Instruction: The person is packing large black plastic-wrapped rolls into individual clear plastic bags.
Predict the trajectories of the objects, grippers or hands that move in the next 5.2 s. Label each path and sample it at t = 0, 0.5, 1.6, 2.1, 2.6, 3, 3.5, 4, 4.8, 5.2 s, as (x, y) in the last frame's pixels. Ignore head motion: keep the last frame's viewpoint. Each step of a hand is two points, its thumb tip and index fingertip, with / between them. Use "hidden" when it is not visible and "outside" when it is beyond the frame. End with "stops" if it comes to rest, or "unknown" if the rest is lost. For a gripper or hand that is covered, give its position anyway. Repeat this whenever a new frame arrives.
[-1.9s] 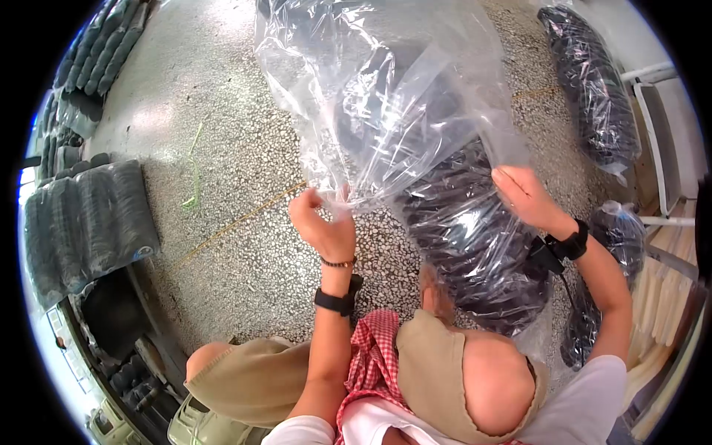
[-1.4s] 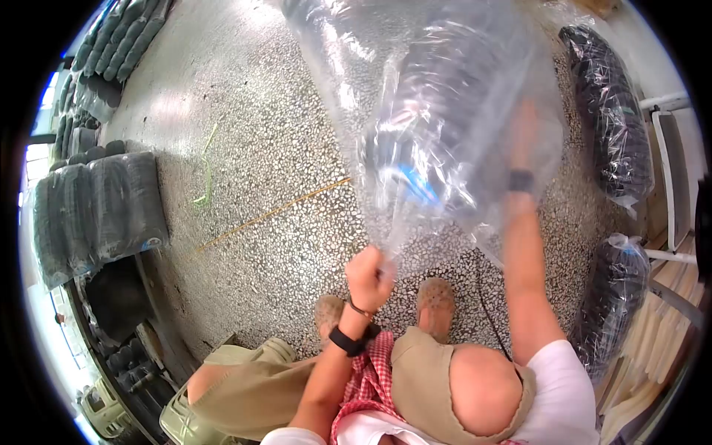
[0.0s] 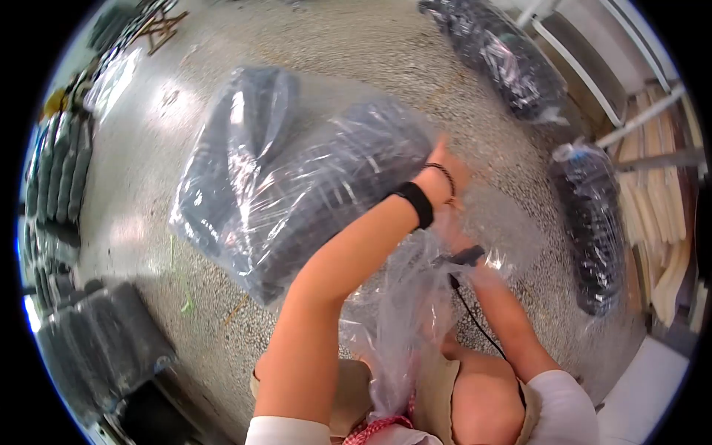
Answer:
large clear plastic bag: (328, 200) (350, 215) (498, 231) (541, 240) (449, 218) (423, 214) (400, 192) (673, 304) stops
black plastic-wrapped roll: (339, 189) (299, 181) (366, 175) stops
black plastic-wrapped roll: (590, 228) (590, 228) (568, 255) (594, 250) (514, 249) (450, 203) (419, 203) (444, 209) stops
stack of flat clear plastic bags: hidden hidden hidden hidden hidden hidden hidden (679, 287) (669, 276) (669, 275)
left hand: (459, 200)/(461, 172) (505, 209)/(499, 206) (469, 297)/(488, 279) (518, 255)/(532, 219) (562, 287)/(600, 246) (450, 322)/(442, 319) (460, 344)/(456, 342) (521, 325)/(528, 307) (668, 263)/(653, 251) (675, 261)/(664, 253)
right hand: (417, 199)/(413, 195) (403, 200)/(404, 188) (600, 233)/(598, 229) (624, 248)/(624, 251) (552, 188)/(546, 193) (508, 203)/(490, 201) (409, 287)/(396, 280) (582, 311)/(574, 311) (673, 306)/(670, 294) (675, 308)/(668, 299)

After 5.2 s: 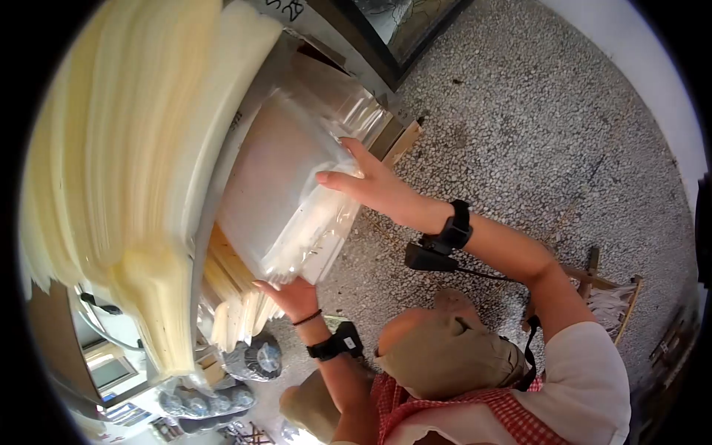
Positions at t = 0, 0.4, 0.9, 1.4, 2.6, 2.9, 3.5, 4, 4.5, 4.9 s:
large clear plastic bag: (286, 440) (286, 440) (286, 440) (286, 440) (286, 440) (286, 440) outside outside outside (319, 439)
black plastic-wrapped roll: (254, 358) (254, 358) (254, 358) (254, 358) (254, 358) (250, 357) (304, 387) (335, 406) (330, 390) (338, 396)
stack of flat clear plastic bags: (291, 189) (287, 186) (281, 196) (272, 218) hidden hidden hidden hidden hidden hidden
left hand: (253, 280)/(273, 249) (248, 261)/(265, 237) (245, 262)/(239, 257) (257, 250)/(235, 247) (341, 428)/(324, 427) (361, 410)/(347, 403) (320, 429)/(317, 427) (306, 432)/(308, 433) (348, 436)/(342, 439) (367, 426)/(363, 432)
right hand: (323, 173)/(341, 138) (304, 165)/(322, 130) (292, 166)/(292, 123) (293, 172)/(276, 154) (267, 393)/(266, 386) (246, 362)/(244, 355) (297, 392)/(294, 397) (304, 406)/(305, 401) (305, 375)/(305, 376) (354, 401)/(332, 391)

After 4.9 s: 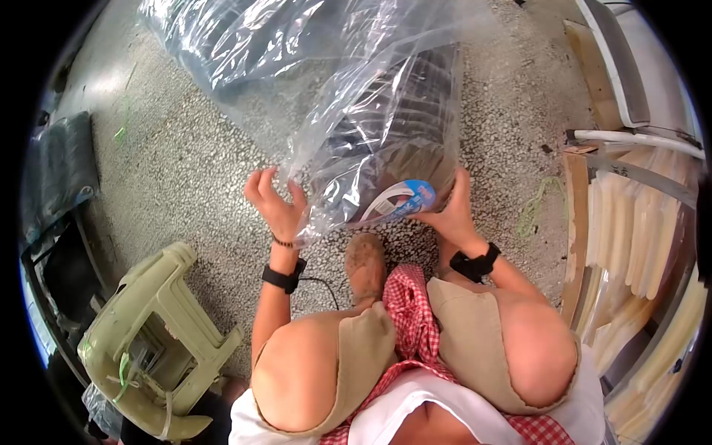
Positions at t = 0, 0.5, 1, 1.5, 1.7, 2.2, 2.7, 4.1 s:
large clear plastic bag: (306, 67) outside stops
black plastic-wrapped roll: (395, 128) (403, 134) (399, 167) (428, 116) (478, 129) (414, 213) (438, 282) (450, 180)
left hand: (295, 182)/(279, 174) (379, 217)/(362, 190) (282, 184)/(269, 154) (325, 162)/(329, 120) (283, 323)/(272, 151) outside (394, 376)/(400, 379) (435, 261)/(359, 200)
right hand: (413, 209)/(446, 159) (408, 205)/(422, 152) (415, 279)/(393, 241) (482, 197)/(504, 102) (543, 196)/(547, 111) (563, 73)/(497, 99) (618, 217)/(573, 167) (569, 95)/(495, 36)

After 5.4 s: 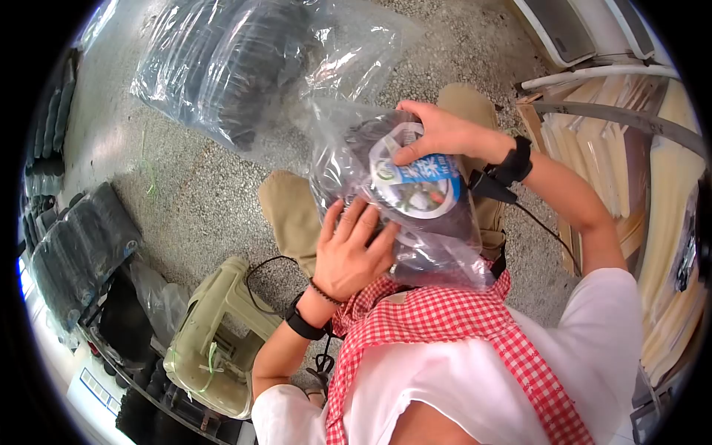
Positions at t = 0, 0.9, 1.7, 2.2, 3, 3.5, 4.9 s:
black plastic-wrapped roll: (400, 195) (389, 191) (379, 203) (364, 216) (389, 222) (382, 198) (351, 138)
left hand: (383, 244)/(392, 222) (374, 215)/(315, 143) (353, 209)/(323, 171) (326, 230)/(321, 211) (331, 246)/(271, 196) (361, 260)/(360, 190) (223, 194)/(204, 163)
right hand: (401, 164)/(397, 128) (380, 152)/(390, 92) (417, 197)/(397, 134) (410, 214)/(412, 168) (402, 202)/(399, 158) (408, 250)/(403, 197) (340, 171)/(350, 163)

